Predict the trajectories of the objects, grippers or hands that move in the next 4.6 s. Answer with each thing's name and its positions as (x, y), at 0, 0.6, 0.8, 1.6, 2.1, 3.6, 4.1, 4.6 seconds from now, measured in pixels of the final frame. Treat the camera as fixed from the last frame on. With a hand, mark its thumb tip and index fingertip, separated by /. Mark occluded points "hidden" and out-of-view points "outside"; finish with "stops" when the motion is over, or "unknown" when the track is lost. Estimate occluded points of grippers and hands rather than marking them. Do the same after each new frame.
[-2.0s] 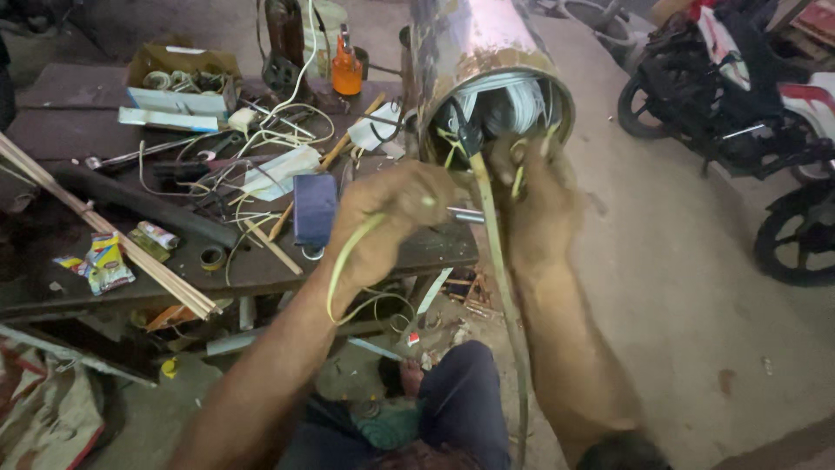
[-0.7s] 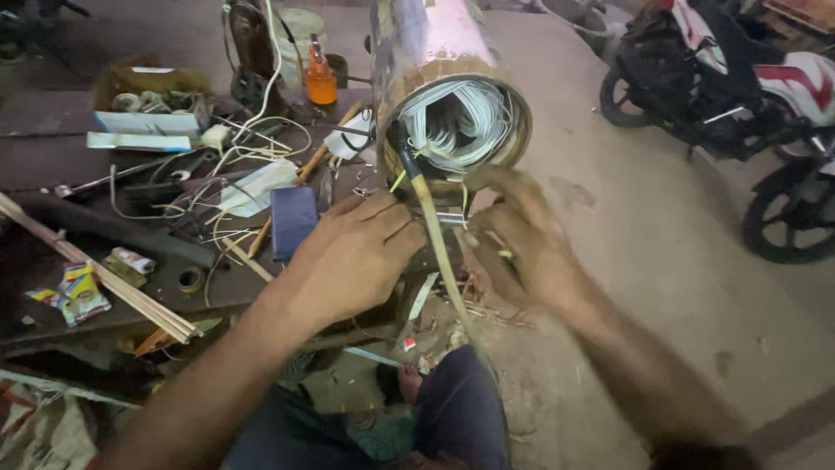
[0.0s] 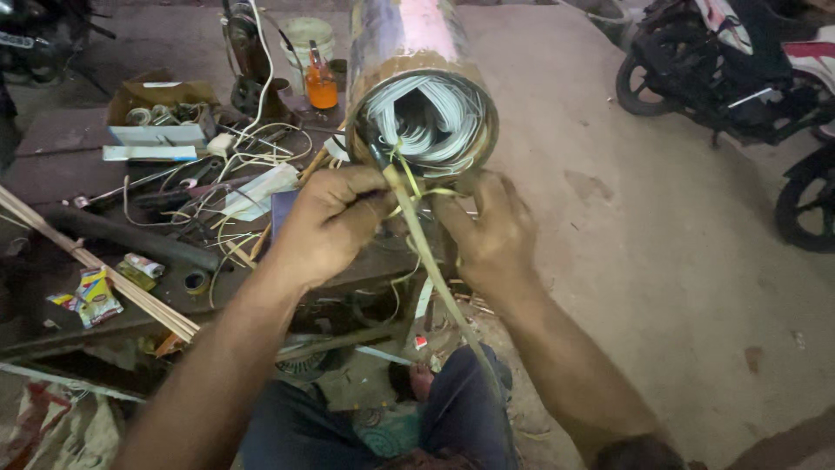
yellow binding string: (412, 187) (420, 198) (397, 177) (390, 184) (387, 166) (375, 194) stops
blue smartphone: (283, 215) (283, 215) hidden hidden hidden (286, 226) (237, 223) (235, 223)
scissors with white handles: hidden hidden hidden hidden hidden (328, 237) (330, 245) (340, 272)
left hand: (395, 203)/(416, 194) (377, 213)/(380, 199) (318, 185)/(316, 173) (351, 207)/(354, 207) (348, 227)/(348, 208) (278, 210)/(245, 202) (251, 214)/(216, 209) (267, 223)/(249, 219)
right hand: (438, 218)/(440, 197) (410, 241)/(427, 217) (457, 200)/(478, 187) (454, 167)/(455, 170) (452, 209)/(448, 200) (297, 306)/(296, 276) (313, 269)/(324, 248) (319, 283)/(330, 253)

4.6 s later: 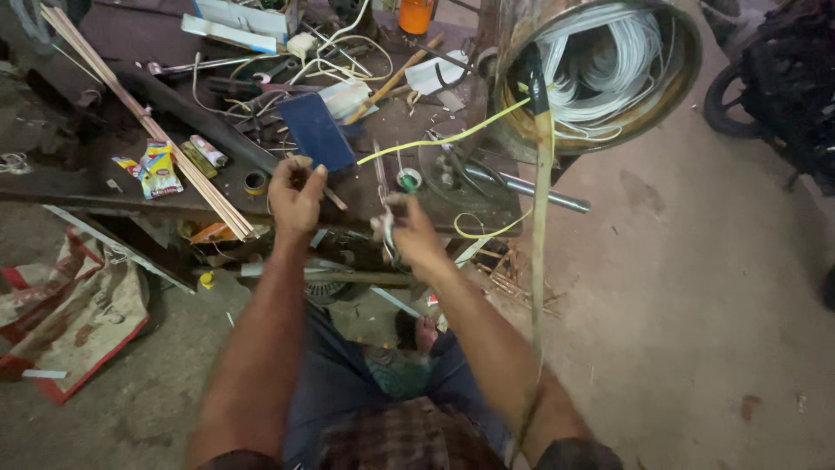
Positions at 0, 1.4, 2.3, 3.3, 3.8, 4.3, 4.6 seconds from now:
yellow binding string: (444, 141) (444, 141) (475, 86) (452, 132) (438, 132) (296, 151) (325, 272)
scissors with white handles: (385, 209) (538, 293) (564, 228) (552, 201) (547, 206) (498, 238) (474, 247)
left hand: (331, 138)/(314, 130) (458, 49)/outside (499, 173)/(453, 81) (432, 157)/(438, 173) (416, 151)/(422, 167) (287, 169)/(307, 185) (318, 284)/(327, 285)
right hand: (363, 214)/(379, 188) (565, 365)/(531, 345) (597, 281)/(558, 263) (555, 270)/(558, 253) (546, 273)/(552, 267) (498, 299)/(505, 286) (464, 281)/(465, 269)

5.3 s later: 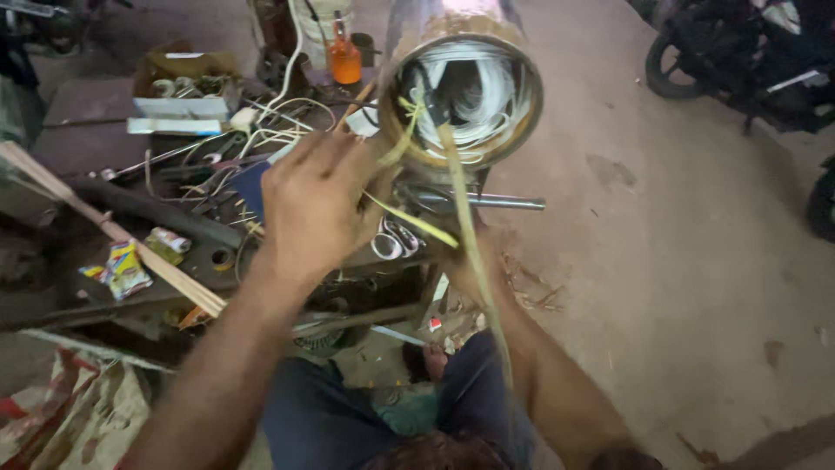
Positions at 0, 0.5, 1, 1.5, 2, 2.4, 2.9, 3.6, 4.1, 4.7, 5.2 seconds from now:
yellow binding string: (385, 202) (443, 203) (289, 119) (289, 128) (431, 204) (474, 213) (321, 130) (370, 142) (360, 157) (307, 160) (295, 169)
left hand: (384, 176)/(383, 142) (380, 149)/(382, 140) (390, 165)/(383, 167) (391, 157)/(389, 156) (394, 161)/(393, 155) (401, 152)/(400, 151) (428, 158)/(424, 154) (463, 160)/(460, 157) (457, 169)/(453, 165) (415, 159)/(443, 122) (409, 158)/(470, 99)
right hand: (425, 226)/(426, 207) (478, 205)/(473, 182) (484, 188)/(475, 159) (477, 190)/(484, 140) (446, 219)/(489, 125) (491, 175)/(496, 139) (512, 121)/(521, 105) (532, 129)/(542, 122) (530, 123)/(540, 137) (490, 151)/(505, 137) (467, 140)/(485, 139)

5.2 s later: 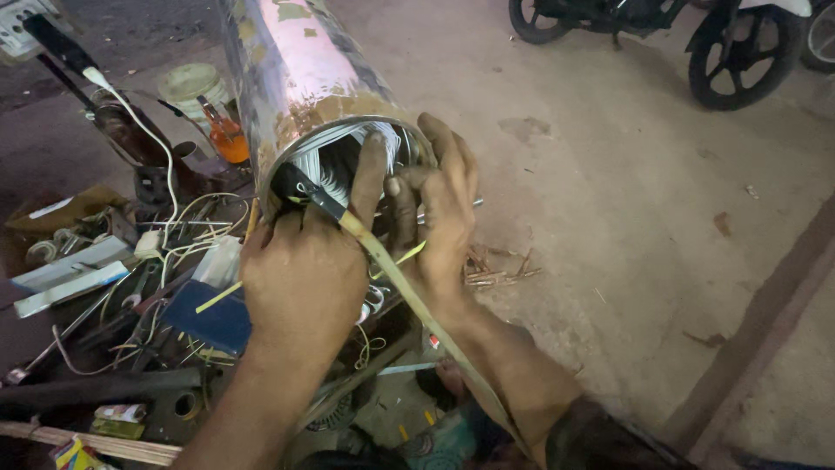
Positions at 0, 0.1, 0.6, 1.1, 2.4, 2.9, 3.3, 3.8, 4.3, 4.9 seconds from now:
yellow binding string: (224, 295) (224, 298) (217, 314) (216, 325) (297, 279) (291, 261) (276, 299) (337, 344) (291, 221) (294, 179)
beige cable with black taped end: (402, 285) (402, 285) (402, 285) (402, 285) (402, 285) (402, 285) (402, 285) (402, 285) (515, 206) (450, 213)
metal motor cylinder with white windings: (326, 115) (326, 115) (326, 115) (326, 115) (326, 115) (326, 115) (326, 115) (326, 115) (326, 115) (356, 154)
left hand: (339, 224)/(372, 146) (339, 224)/(379, 147) (340, 240)/(376, 162) (341, 238)/(380, 164) (381, 194)/(378, 204) (377, 192)/(372, 173) (378, 220)/(360, 189) (356, 329)/(350, 319) (305, 198)/(223, 144) (286, 192)/(266, 150)
right hand: (387, 183)/(404, 174) (373, 197)/(403, 178) (397, 181)/(405, 177) (389, 205)/(397, 175) (387, 158)/(389, 121) (409, 178)/(395, 133) (479, 223)/(474, 205) (459, 283)/(433, 305) (539, 217)/(536, 170) (448, 220)/(440, 208)

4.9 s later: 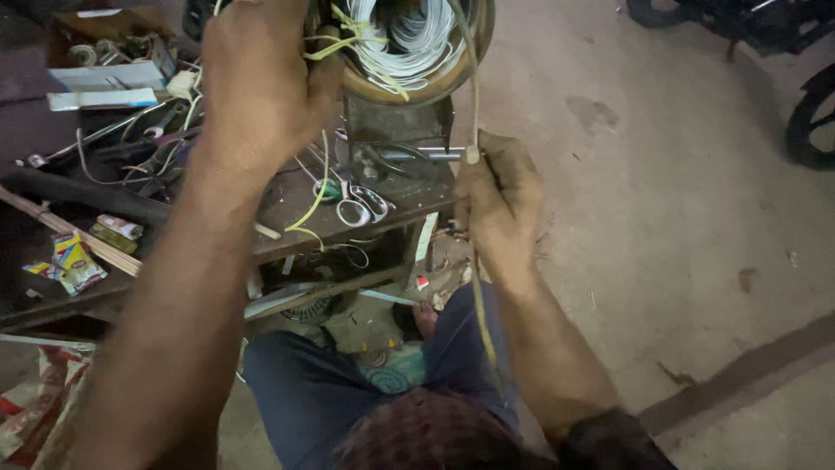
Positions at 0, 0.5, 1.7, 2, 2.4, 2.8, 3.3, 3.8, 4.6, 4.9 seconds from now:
yellow binding string: (333, 50) (403, 125) (386, 240) (344, 163) (352, 192) (277, 254) (318, 248) (516, 256) (468, 283) (480, 303)
beige cable with black taped end: (474, 137) (450, 175) (406, 181) (360, 128) (401, 146) (402, 190) stops
metal motor cylinder with white windings: (398, 29) (447, 28) (433, 62) (438, 64) (452, 65) hidden hidden hidden hidden hidden
left hand: (322, 62)/(313, 5) (361, 72)/outside (385, 248)/(357, 284) (354, 166)/(320, 218) (374, 185)/(355, 222) (234, 221)/(285, 237) (196, 219)/(242, 238) (285, 300)/(289, 298) (450, 309)/(458, 275) (466, 319)/(459, 299)
right hand: (471, 154)/(468, 141) (445, 216)/(414, 199) (476, 63)/(516, 28) (476, 62)/(528, 20) (498, 70)/(556, 13) (426, 249)/(418, 231) (388, 337)/(374, 330) (558, 276)/(550, 279) (515, 321)/(515, 308) (497, 319)/(492, 291)

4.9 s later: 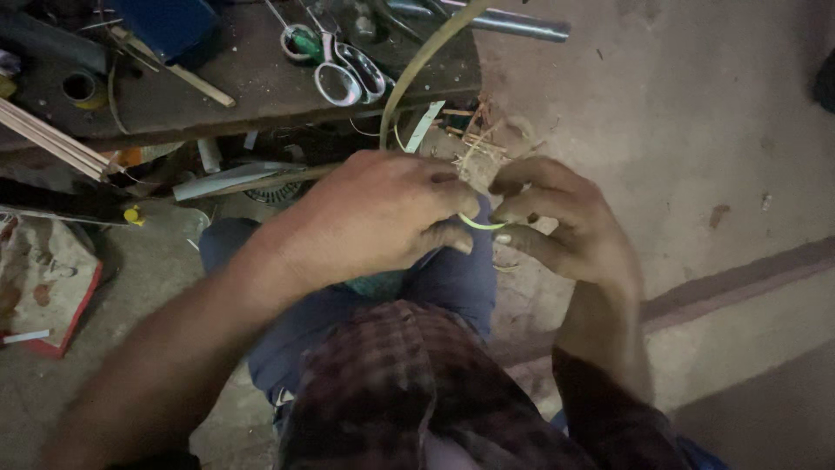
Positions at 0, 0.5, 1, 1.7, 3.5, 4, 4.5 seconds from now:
yellow binding string: (480, 225) (437, 293) (465, 209) (438, 161) (660, 136) (658, 150) (630, 121)
left hand: (463, 242)/(457, 217) (484, 223)/(476, 203) (453, 177)/(456, 144) (408, 127)/(408, 118) unknown
right hand: (494, 243)/(496, 212) (474, 226)/(471, 154) (479, 189)/(479, 177) (465, 185)/(468, 176) (668, 199)/(680, 189) (680, 195)/(672, 205) (641, 170)/(650, 167)

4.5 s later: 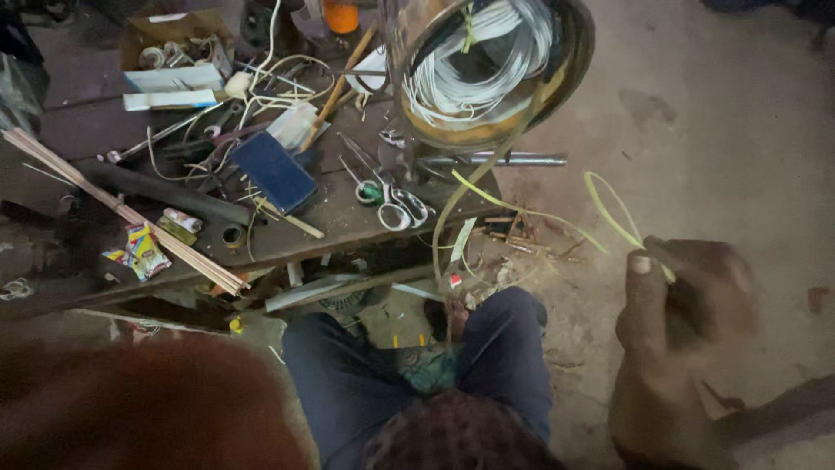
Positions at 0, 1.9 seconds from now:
yellow binding string: (620, 222) (531, 114)
left hand: (325, 386)/(258, 395) (608, 10)/(577, 30)
right hand: (640, 259)/(647, 256) (536, 129)/(553, 138)

